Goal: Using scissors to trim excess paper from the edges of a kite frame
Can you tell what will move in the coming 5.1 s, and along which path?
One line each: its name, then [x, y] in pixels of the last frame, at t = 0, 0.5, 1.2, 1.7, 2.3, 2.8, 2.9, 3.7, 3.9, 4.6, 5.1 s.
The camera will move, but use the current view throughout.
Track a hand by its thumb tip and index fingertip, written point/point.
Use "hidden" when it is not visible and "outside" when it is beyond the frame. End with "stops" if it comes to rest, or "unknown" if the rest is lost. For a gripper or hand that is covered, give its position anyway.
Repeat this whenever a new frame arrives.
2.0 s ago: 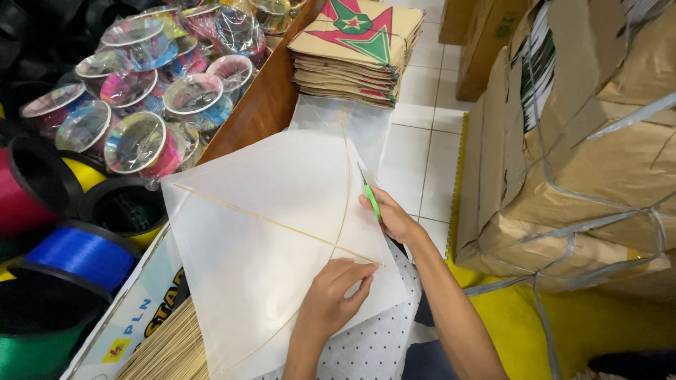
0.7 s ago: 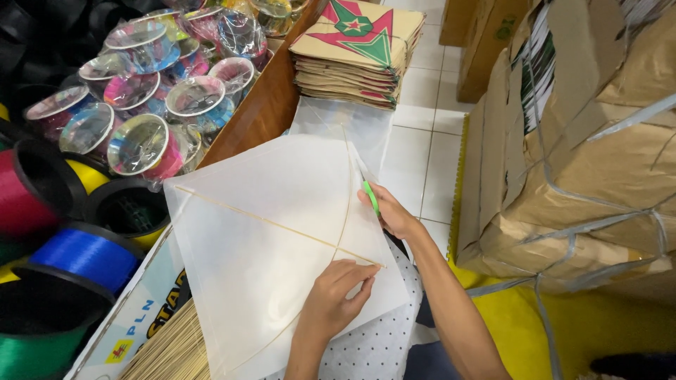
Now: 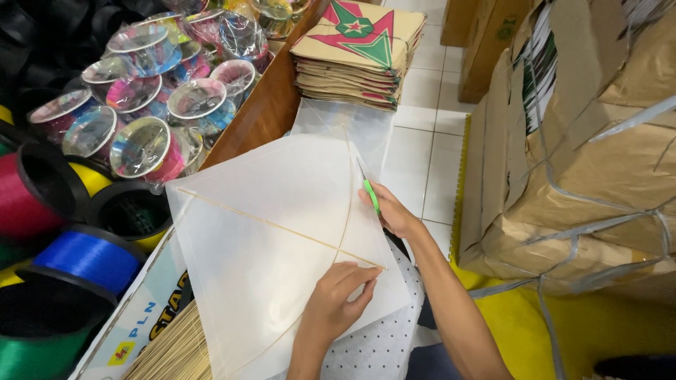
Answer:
white paper kite with bamboo frame: [283, 250] [282, 250] [282, 250] [283, 251] [284, 248] [285, 249] [284, 249] [286, 249] [287, 252] [300, 272] [302, 287]
green-handled scissors: [368, 184] [365, 181] [364, 175] [364, 175] [362, 169] [360, 166] [360, 166] [363, 160] [373, 162] [382, 151] [386, 152]
left hand: [372, 280]/[379, 272] [374, 280]/[381, 272] [374, 280]/[381, 272] [375, 280]/[381, 273] [375, 280]/[381, 274] [376, 281]/[382, 275] [376, 281]/[382, 275] [376, 280]/[384, 275] [377, 282]/[385, 276] [390, 327]/[403, 320] [392, 351]/[406, 344]
right hand: [357, 191]/[347, 191] [355, 188]/[345, 189] [352, 183]/[342, 181] [354, 182]/[342, 180] [349, 178]/[346, 182] [349, 173]/[362, 183] [349, 173]/[354, 181] [354, 166]/[351, 173] [362, 160]/[377, 177] [363, 165]/[360, 143] [369, 163]/[367, 137]

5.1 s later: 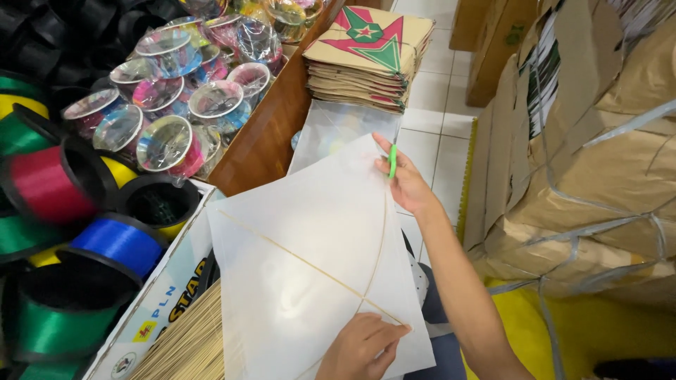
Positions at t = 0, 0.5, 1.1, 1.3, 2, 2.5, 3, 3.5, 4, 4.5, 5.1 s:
white paper kite with bamboo frame: [312, 274] [309, 275] [306, 278] [303, 279] [297, 290] [296, 294] [299, 295] [302, 287] [302, 287] [306, 279] [347, 212]
green-handled scissors: [393, 152] [405, 144] [399, 149] [398, 151] [398, 163] [402, 166] [396, 185] [404, 188] [407, 186] [425, 193] [500, 206]
left hand: [394, 335]/[407, 328] [384, 337]/[397, 332] [382, 344]/[391, 336] [374, 345]/[387, 339] [370, 362]/[378, 355] [368, 360]/[380, 353] [374, 372]/[385, 360] [314, 280]/[319, 268] [306, 235]/[303, 218] [333, 227]/[333, 210] [356, 206]/[359, 186]
right hand: [376, 161]/[375, 137] [390, 161]/[381, 143] [389, 166]/[378, 156] [387, 168]/[378, 160] [383, 177]/[376, 169] [382, 177]/[378, 171] [389, 201]/[371, 184] [396, 206]/[378, 187] [381, 197]/[381, 181] [396, 198]/[398, 183] [474, 188]/[481, 179]

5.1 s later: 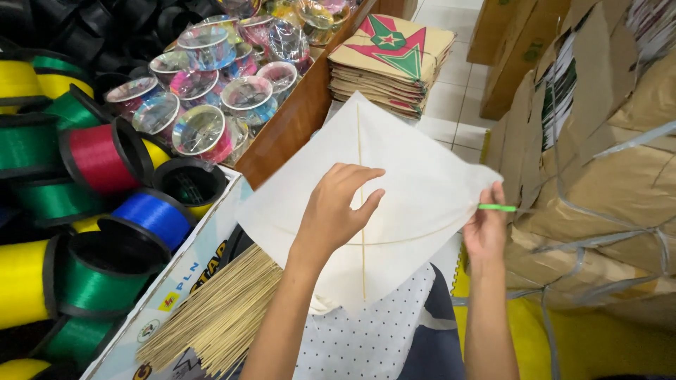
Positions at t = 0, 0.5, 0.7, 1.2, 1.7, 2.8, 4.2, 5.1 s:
white paper kite with bamboo frame: [362, 206] [298, 201] [276, 194] [282, 206] [277, 211] [281, 214] [267, 207] [271, 202]
green-handled scissors: [510, 209] [440, 228] [412, 231] [424, 233] [428, 248] [413, 279] [390, 281] [391, 267]
left hand: [379, 193]/[383, 175] [349, 216]/[349, 194] [345, 233]/[344, 209] [358, 257]/[359, 239] [375, 257]/[381, 251] [386, 254]/[391, 249] [369, 255]/[371, 249] [369, 251]/[373, 248]
right hand: [486, 190]/[494, 183] [420, 216]/[426, 209] [384, 223]/[390, 213] [392, 237]/[396, 224] [398, 249]/[399, 239] [397, 285]/[398, 288] [375, 291]/[383, 295] [377, 275]/[385, 284]

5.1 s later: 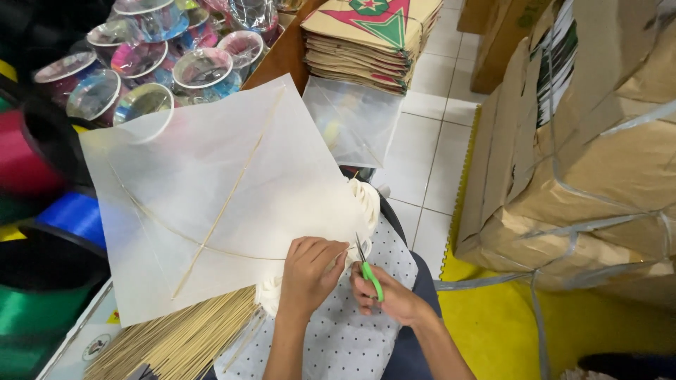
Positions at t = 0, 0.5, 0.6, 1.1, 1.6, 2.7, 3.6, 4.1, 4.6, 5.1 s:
green-handled scissors: [367, 268] [378, 263] [378, 265] [380, 265] [378, 272] [374, 269] [374, 268] [378, 268] [375, 268] [372, 267]
left hand: [342, 251]/[346, 249] [340, 250]/[350, 244] [344, 249]/[350, 244] [348, 251]/[352, 246] [345, 254]/[352, 250] [345, 253]/[350, 252] [347, 250]/[346, 236] [339, 244]/[339, 234] [335, 245]/[336, 234] [334, 245]/[333, 233]
right hand: [351, 279]/[361, 287] [360, 267]/[372, 277] [360, 271]/[372, 281] [363, 270]/[373, 279] [361, 281]/[371, 286] [361, 277]/[378, 287] [359, 272]/[374, 284] [362, 277]/[385, 290] stops

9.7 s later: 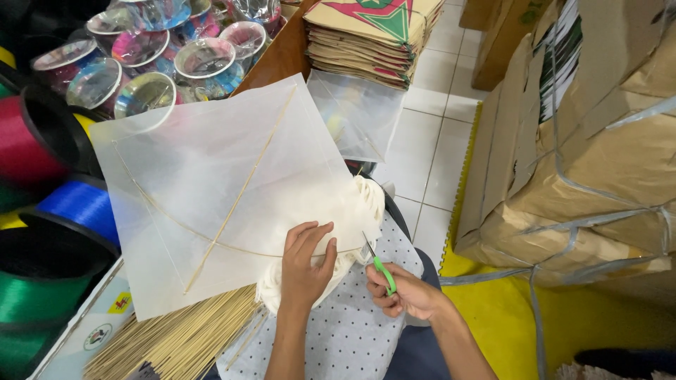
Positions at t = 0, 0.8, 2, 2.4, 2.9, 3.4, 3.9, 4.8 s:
green-handled scissors: [377, 262] [377, 260] [374, 259] [373, 257] [375, 259] [375, 259] [375, 259] [371, 249]
right hand: [364, 270]/[388, 283] [364, 266]/[387, 281] [362, 261]/[383, 281] [360, 262]/[381, 278] [363, 262]/[384, 279] [363, 264]/[386, 279] [362, 268]/[385, 280] [355, 255]/[380, 269]

